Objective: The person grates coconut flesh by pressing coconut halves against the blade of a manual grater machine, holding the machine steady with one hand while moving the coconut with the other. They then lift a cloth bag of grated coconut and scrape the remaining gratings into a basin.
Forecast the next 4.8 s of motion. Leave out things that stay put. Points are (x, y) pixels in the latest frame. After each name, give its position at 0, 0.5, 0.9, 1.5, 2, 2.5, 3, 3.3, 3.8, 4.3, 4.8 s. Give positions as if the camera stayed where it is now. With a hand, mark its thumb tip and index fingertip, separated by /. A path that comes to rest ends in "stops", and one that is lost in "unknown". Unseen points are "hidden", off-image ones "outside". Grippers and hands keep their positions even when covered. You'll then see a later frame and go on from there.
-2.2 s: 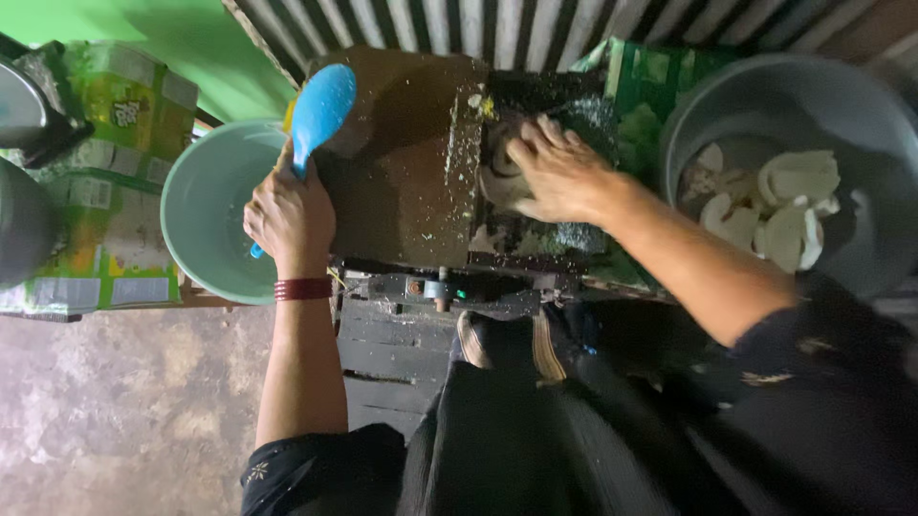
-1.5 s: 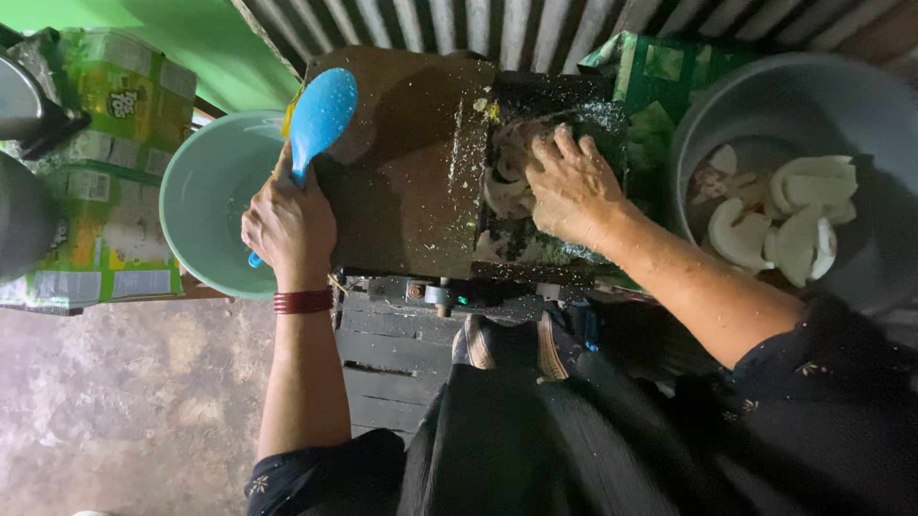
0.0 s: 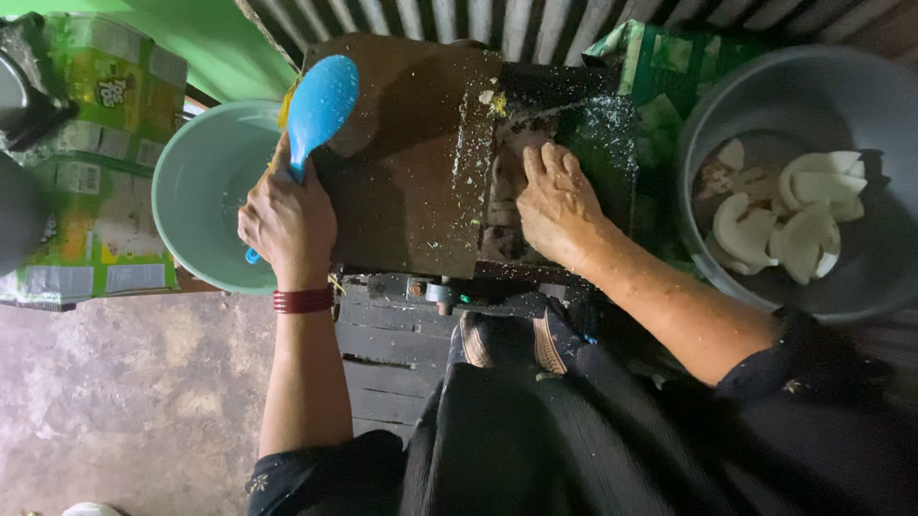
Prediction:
blue plastic spoon: (308, 126) (310, 120) (311, 128) (312, 124) (324, 128) (320, 121) (320, 120) (323, 127) (330, 130) (325, 122) (330, 130)
curved coconut piece: (514, 179) (512, 180) (515, 182) (521, 179) (520, 182) (520, 178) (528, 182) (525, 190) (524, 196) (524, 190) (526, 199)
left hand: (306, 164)/(285, 131) (308, 152)/(288, 127) (309, 162)/(289, 136) (312, 157)/(291, 135) (321, 159)/(302, 131) (317, 149)/(300, 128) (318, 149)/(298, 128) (322, 159)/(303, 134) (330, 164)/(311, 136) (324, 154)/(303, 131) (328, 162)/(310, 137)
right hand: (541, 215)/(556, 214) (549, 201)/(545, 179) (543, 213)/(545, 194) (552, 217)/(547, 181) (547, 214)/(548, 202) (543, 202)/(544, 126) (564, 195)/(560, 172) (561, 197)/(562, 195) (552, 209)/(555, 210) (560, 196)/(545, 165) (556, 218)/(560, 216)

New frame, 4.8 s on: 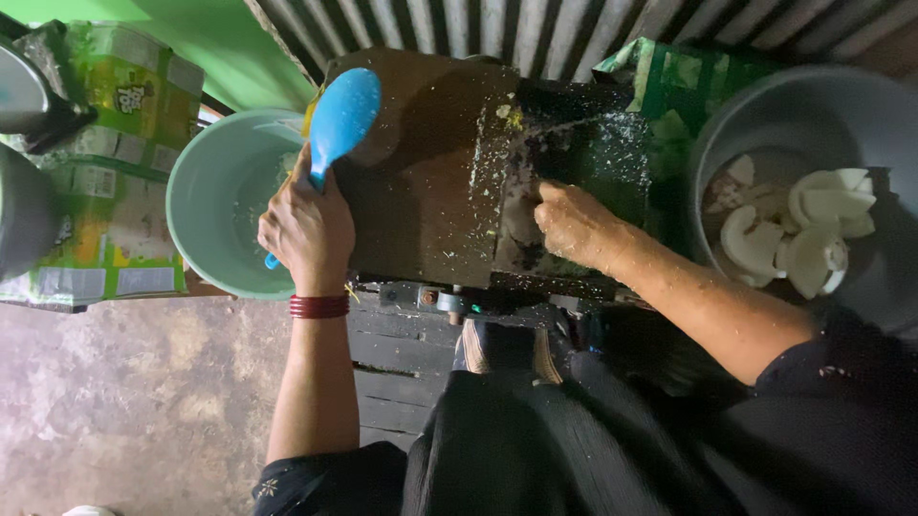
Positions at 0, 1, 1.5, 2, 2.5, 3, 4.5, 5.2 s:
blue plastic spoon: (328, 138) (273, 150) (282, 133) (288, 128) (271, 140) (261, 146) (300, 125) (301, 127)
curved coconut piece: (521, 212) (507, 227) (507, 227) (507, 227) (507, 227) (507, 227) hidden hidden
small coconut piece: (740, 169) hidden hidden (540, 182) (524, 209) (524, 209) hidden hidden
white coconut chunk: (813, 259) (813, 259) (813, 259) (813, 259) (813, 259) (768, 267) (508, 219) (508, 219)
left hand: (326, 169)/(309, 143) (280, 178)/(265, 166) (284, 157)/(265, 153) (292, 155)/(276, 147) (279, 170)/(266, 167) (274, 169)/(261, 180) (299, 154)/(283, 140) (300, 157)/(288, 147)
right hand: (549, 231)/(554, 230) (680, 181)/(697, 152) (689, 197)/(699, 177) (537, 224)/(528, 205) (558, 192)/(544, 164) (762, 225)/(800, 186) (556, 158)/(550, 151) (544, 162)/(545, 157)

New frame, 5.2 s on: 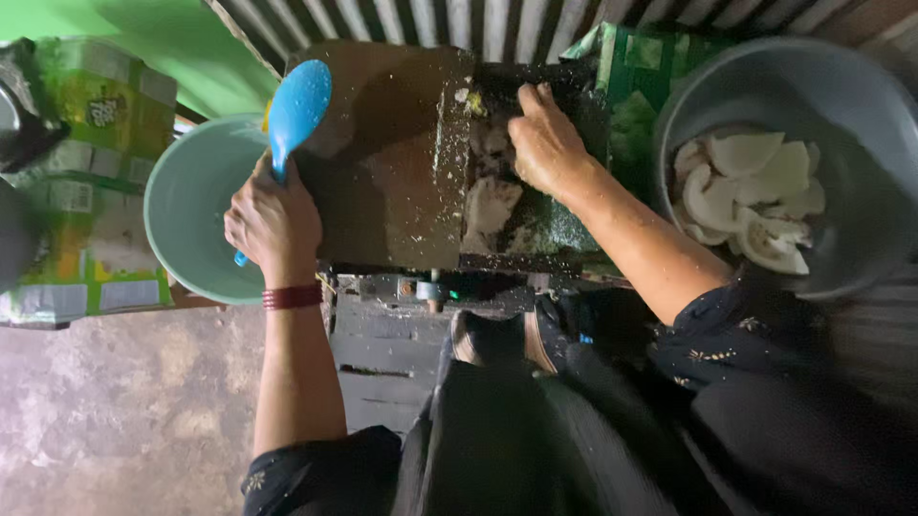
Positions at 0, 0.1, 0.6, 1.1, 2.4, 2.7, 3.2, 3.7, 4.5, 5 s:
right hand: (530, 149)/(530, 143) (531, 152)/(532, 143) (515, 152)/(518, 147) (527, 168)/(529, 155) (532, 207)/(532, 195) (535, 199)/(541, 198) (536, 202)/(542, 196) (527, 202)/(529, 199) (517, 196)/(521, 197) (513, 182)/(513, 169)

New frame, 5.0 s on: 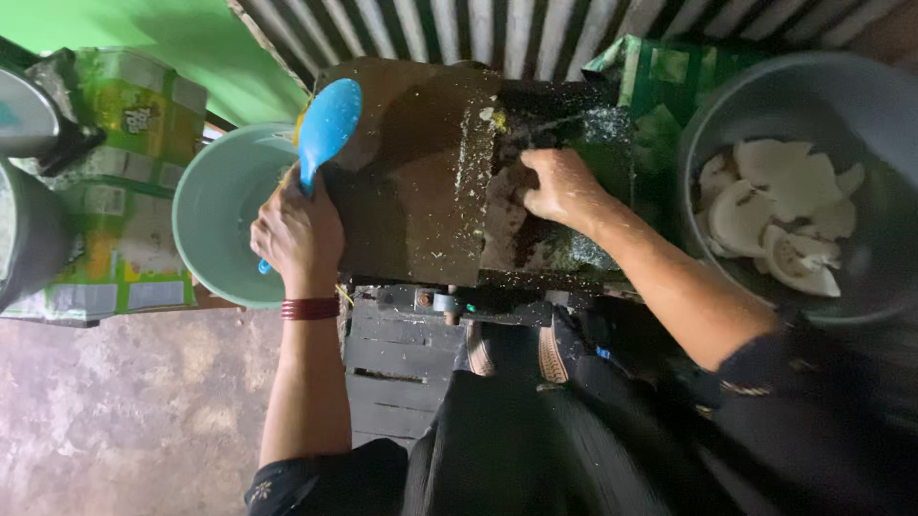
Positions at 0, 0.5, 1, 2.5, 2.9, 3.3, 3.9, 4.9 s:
white coconut chunk: (508, 205) (545, 192) (512, 197) (506, 215) (512, 207) (519, 212) (512, 198) (509, 209)
right hand: (531, 194)/(532, 180) (545, 191)/(542, 170) (555, 197)/(557, 194) (533, 188)/(531, 185) (516, 205)/(516, 156) (553, 225)/(543, 211) (555, 216)/(549, 190) (533, 207)/(532, 207)

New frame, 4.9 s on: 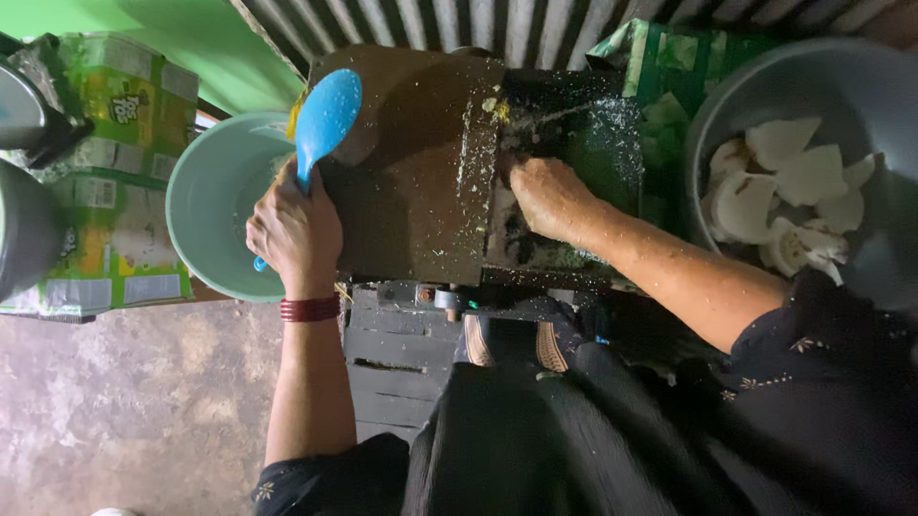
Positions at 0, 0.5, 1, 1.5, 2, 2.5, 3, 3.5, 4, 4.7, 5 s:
blue plastic spoon: (314, 139) (313, 135) (313, 139) (297, 145) (286, 150) (286, 143) (284, 146) (300, 130) (309, 128) stops
large curved coconut piece: (743, 206) (743, 206) (743, 206) (743, 206) (723, 208) (731, 203) (726, 203) (757, 139) (518, 167) (515, 171) (513, 180)
left hand: (310, 167)/(298, 156) (310, 164)/(300, 152) (310, 168)/(302, 157) (304, 167)/(288, 191) (291, 171)/(286, 182) (290, 168)/(286, 184) (290, 171)/(282, 183) (305, 156)/(289, 158) (308, 158)/(291, 156) (311, 160)/(299, 153) (311, 163)/(300, 155)
right hand: (534, 196)/(533, 197) (538, 191)/(535, 193) (537, 194)/(534, 194) (497, 204)/(501, 209) (718, 226)/(711, 176) (685, 184)/(693, 173) (734, 208)/(742, 187) (783, 167)/(798, 99) (547, 180)/(546, 155) (539, 200)/(543, 186) (535, 206)/(541, 195)

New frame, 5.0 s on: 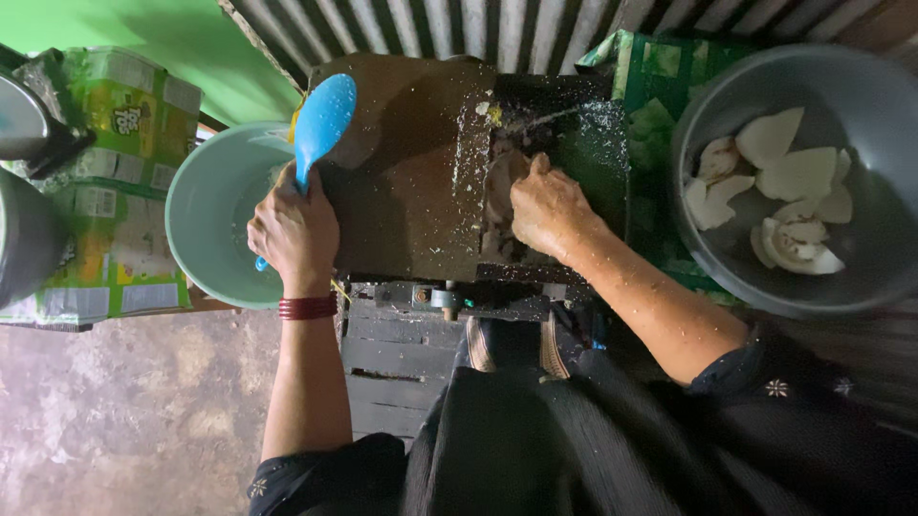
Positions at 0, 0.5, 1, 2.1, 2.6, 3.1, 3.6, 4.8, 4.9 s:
large curved coconut piece: (506, 185) (507, 185) (504, 193) (512, 199) (509, 211) (505, 211) (504, 206) (502, 210) (504, 214)
right hand: (529, 211)/(534, 200) (533, 222)/(536, 194) (527, 223)/(533, 218) (557, 224)/(557, 209) (544, 231)/(546, 231) (539, 225)/(542, 228) (542, 217)/(544, 215) (532, 211)/(535, 212) (533, 212)/(536, 212)

